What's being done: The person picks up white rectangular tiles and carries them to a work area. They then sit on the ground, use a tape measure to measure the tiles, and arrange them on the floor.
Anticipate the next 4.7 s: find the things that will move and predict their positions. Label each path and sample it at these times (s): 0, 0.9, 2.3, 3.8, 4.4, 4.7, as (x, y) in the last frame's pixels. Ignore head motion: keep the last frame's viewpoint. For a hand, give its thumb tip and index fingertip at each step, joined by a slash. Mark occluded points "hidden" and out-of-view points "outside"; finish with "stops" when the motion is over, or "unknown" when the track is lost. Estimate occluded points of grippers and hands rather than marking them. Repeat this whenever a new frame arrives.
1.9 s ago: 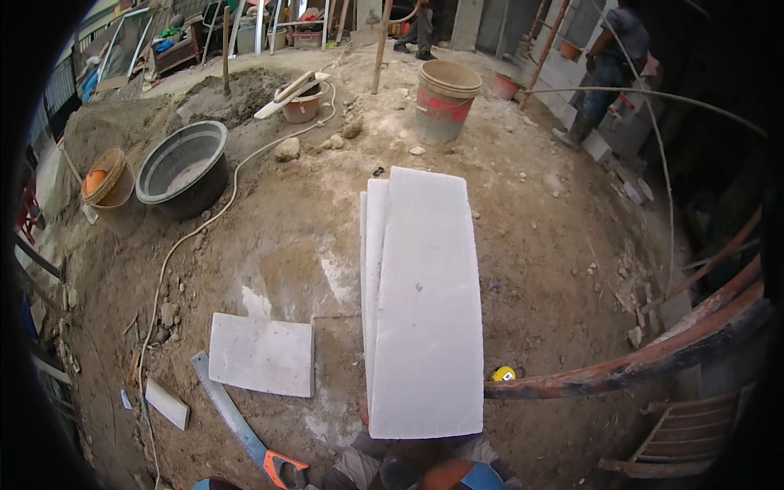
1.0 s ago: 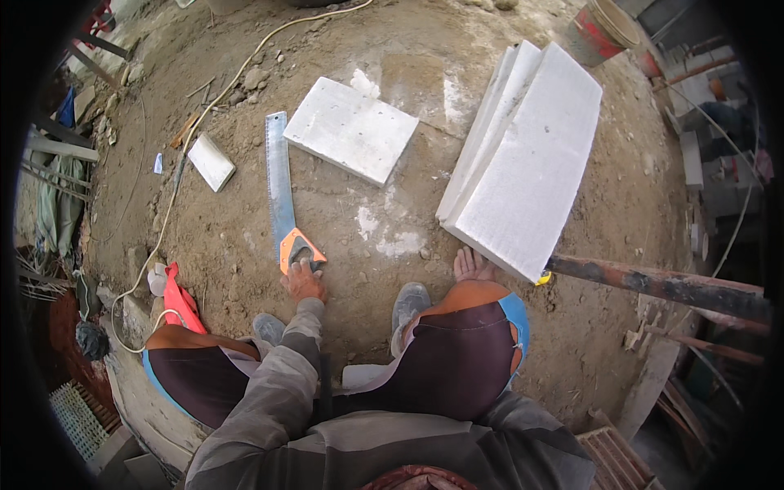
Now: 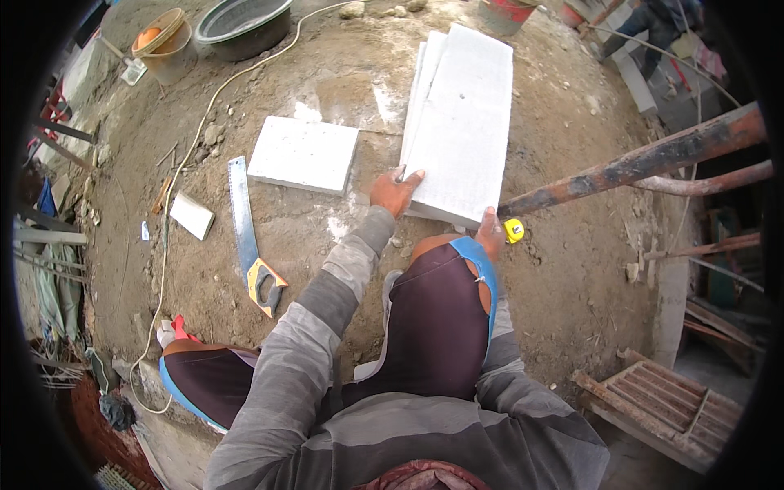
short white block: (304, 154) (304, 154) (292, 206) (291, 209) (298, 205) (303, 206)
long white block: (468, 122) (464, 121) (464, 125) (465, 127) (466, 138) (462, 100)
left hand: (411, 176)/(396, 172) (418, 176)/(396, 179) (261, 209)/(242, 199) (338, 253)/(323, 227) (292, 246)/(277, 228) (286, 252)/(273, 229)
right hand: (485, 208)/(473, 210) (488, 206)/(482, 210) (475, 175)/(489, 161) (488, 185)/(495, 186) (488, 190)/(492, 191) (503, 215)/(493, 204)

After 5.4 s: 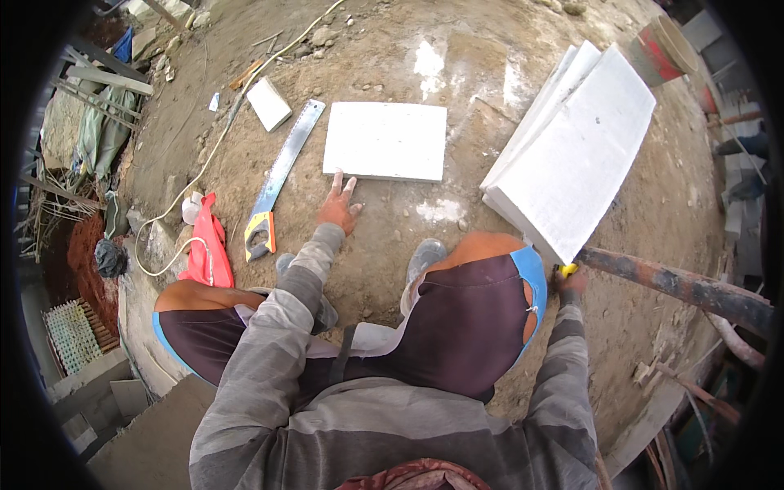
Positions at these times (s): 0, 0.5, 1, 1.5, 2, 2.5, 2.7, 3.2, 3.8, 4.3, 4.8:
yellow tape measure: (567, 269) (566, 321) (605, 164) (434, 46) (393, 99) (366, 129) (364, 116) (411, 128) (430, 142) stops
left hand: (359, 205)/(354, 177) (373, 195)/(364, 170) (363, 82)/(366, 76) (428, 44)/(417, 40) (385, 89)/(380, 93) (366, 106)/(358, 100) (357, 109)/(352, 104) (318, 129)/(314, 125) (317, 146)/(315, 144) stops
right hand: (561, 274)/(582, 267) (585, 328)/(580, 303) (611, 152)/(599, 100) (427, 70)/(454, 25) (384, 114)/(392, 90) (363, 129)/(358, 118) (352, 135)/(363, 122) (415, 151)/(422, 119) (432, 165)/(438, 130) stops

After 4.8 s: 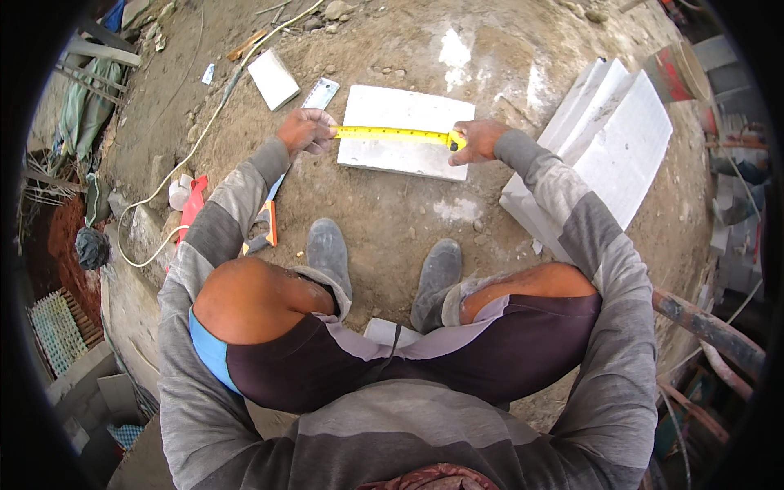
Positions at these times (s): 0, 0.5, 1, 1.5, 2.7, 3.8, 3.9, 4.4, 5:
yellow tape measure: (456, 141) (476, 117) (484, 120) (502, 118) (484, 119) (496, 121) (494, 121) (486, 118) (487, 119)
left hand: (331, 130)/(332, 130) (376, 91)/(370, 90) (390, 97)/(384, 95) (400, 104)/(393, 101) (355, 90)/(349, 90) (338, 91)/(335, 87) (346, 91)/(344, 88) (351, 93)/(344, 90) (353, 95)/(348, 90)
right hand: (455, 163)/(461, 126) (476, 139)/(486, 110) (484, 137)/(487, 111) (502, 133)/(511, 116) (482, 135)/(490, 108) (497, 138)/(499, 112) (494, 137)/(497, 111) (485, 135)/(489, 110) (486, 136)/(492, 113)

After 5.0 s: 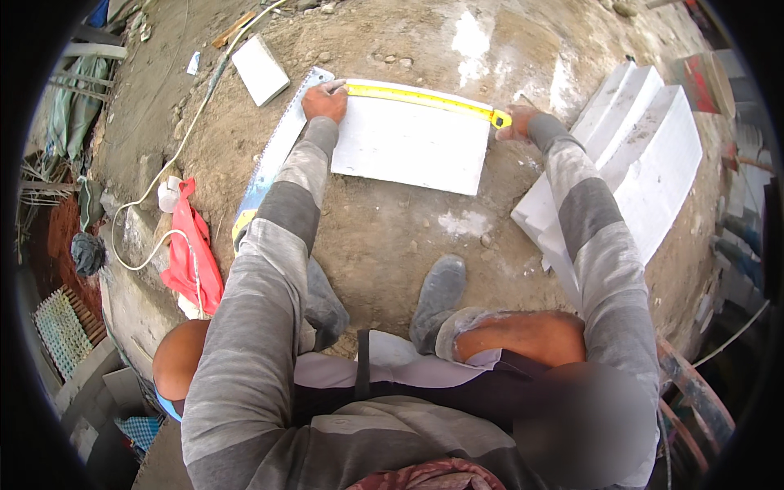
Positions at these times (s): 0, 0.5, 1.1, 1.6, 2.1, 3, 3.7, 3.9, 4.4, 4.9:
right hand: (498, 139)/(506, 110) (494, 136)/(500, 105) (490, 136)/(496, 111) (495, 133)/(495, 102) (488, 132)/(496, 111) (489, 134)/(497, 114) (491, 130)/(501, 118) (490, 132)/(495, 118) (485, 137)/(494, 125) (486, 147)/(495, 132)

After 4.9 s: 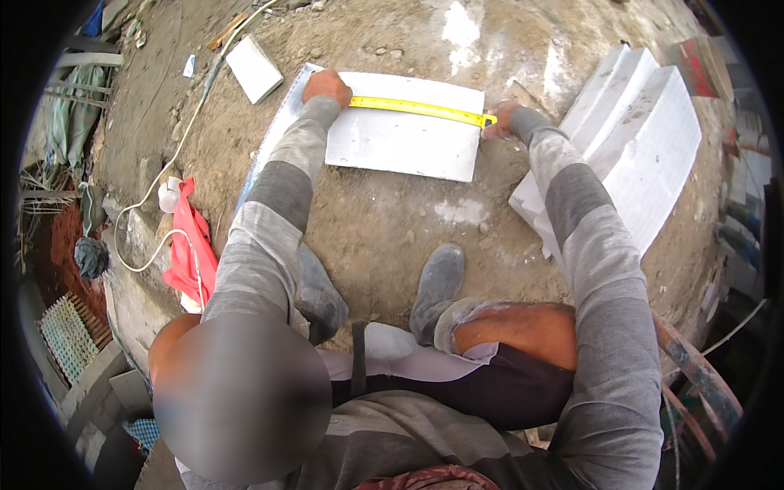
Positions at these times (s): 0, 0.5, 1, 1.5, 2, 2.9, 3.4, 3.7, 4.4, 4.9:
hand saw with orange handle: (270, 141) (270, 141) (270, 141) (270, 141) (262, 164) (267, 165) (265, 171) (258, 186) stops
yellow tape measure: (488, 120) (485, 133) (471, 206) (508, 105) (653, 162) (664, 178) (661, 194) (661, 194) (657, 186) (662, 236)
long white block: (655, 157) (655, 157) (655, 157) (655, 157) (655, 157) (655, 157) (655, 157) (629, 183) (632, 186) (636, 179)
left hand: (340, 88)/(333, 85) (338, 103)/(332, 101) (325, 214)/(321, 211) (235, 98)/(238, 83) (237, 232)/(233, 217) (272, 248)/(252, 233) (246, 247)/(236, 232) (236, 236)/(239, 222) (591, 231)/(562, 177) (588, 217)/(560, 178)
right hand: (483, 135)/(492, 120) (479, 149)/(496, 141) (452, 221)/(469, 203) (503, 135)/(536, 95) (642, 162)/(666, 156) (652, 180)/(676, 168) (640, 255)/(647, 248) (627, 258)/(647, 260) (643, 188)/(672, 186) (661, 220)/(658, 229)

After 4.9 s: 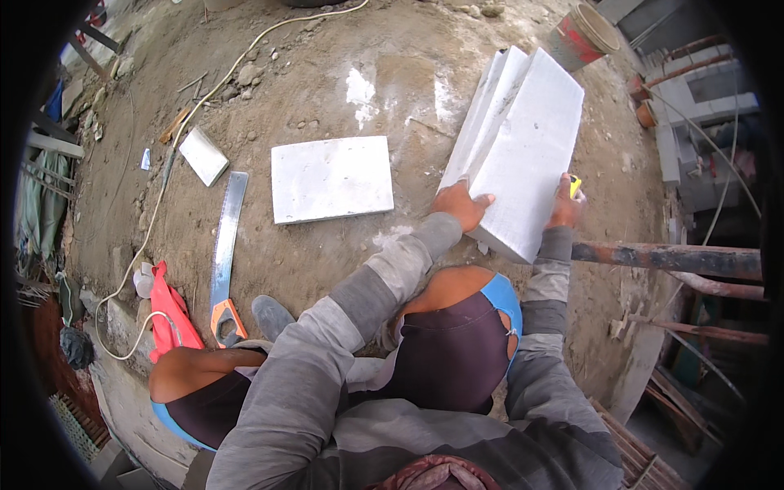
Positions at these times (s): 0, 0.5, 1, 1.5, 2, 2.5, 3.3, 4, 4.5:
yellow tape measure: (572, 186) (536, 197) (535, 193) (531, 196) (532, 193) (422, 169) (378, 213) (385, 218) (377, 240)
long white block: (529, 153) (491, 153) (489, 155) (499, 147) (505, 159) (366, 122) (207, 165) (202, 157) (207, 158)
left hand: (488, 196)/(458, 178) (433, 173)/(420, 166) (450, 160)/(429, 147) (467, 181)/(452, 158) (518, 165)/(503, 133) (338, 148)/(322, 101) (181, 213)/(171, 176) (169, 169)/(157, 145) (170, 175)/(156, 166)
right hand: (561, 173)/(567, 183) (536, 189)/(539, 192) (544, 185)/(534, 178) (549, 183)/(526, 178) (547, 182)/(528, 178) (435, 145)/(408, 147) (371, 212)/(364, 196) (379, 227)/(368, 206) (378, 258)/(361, 234)

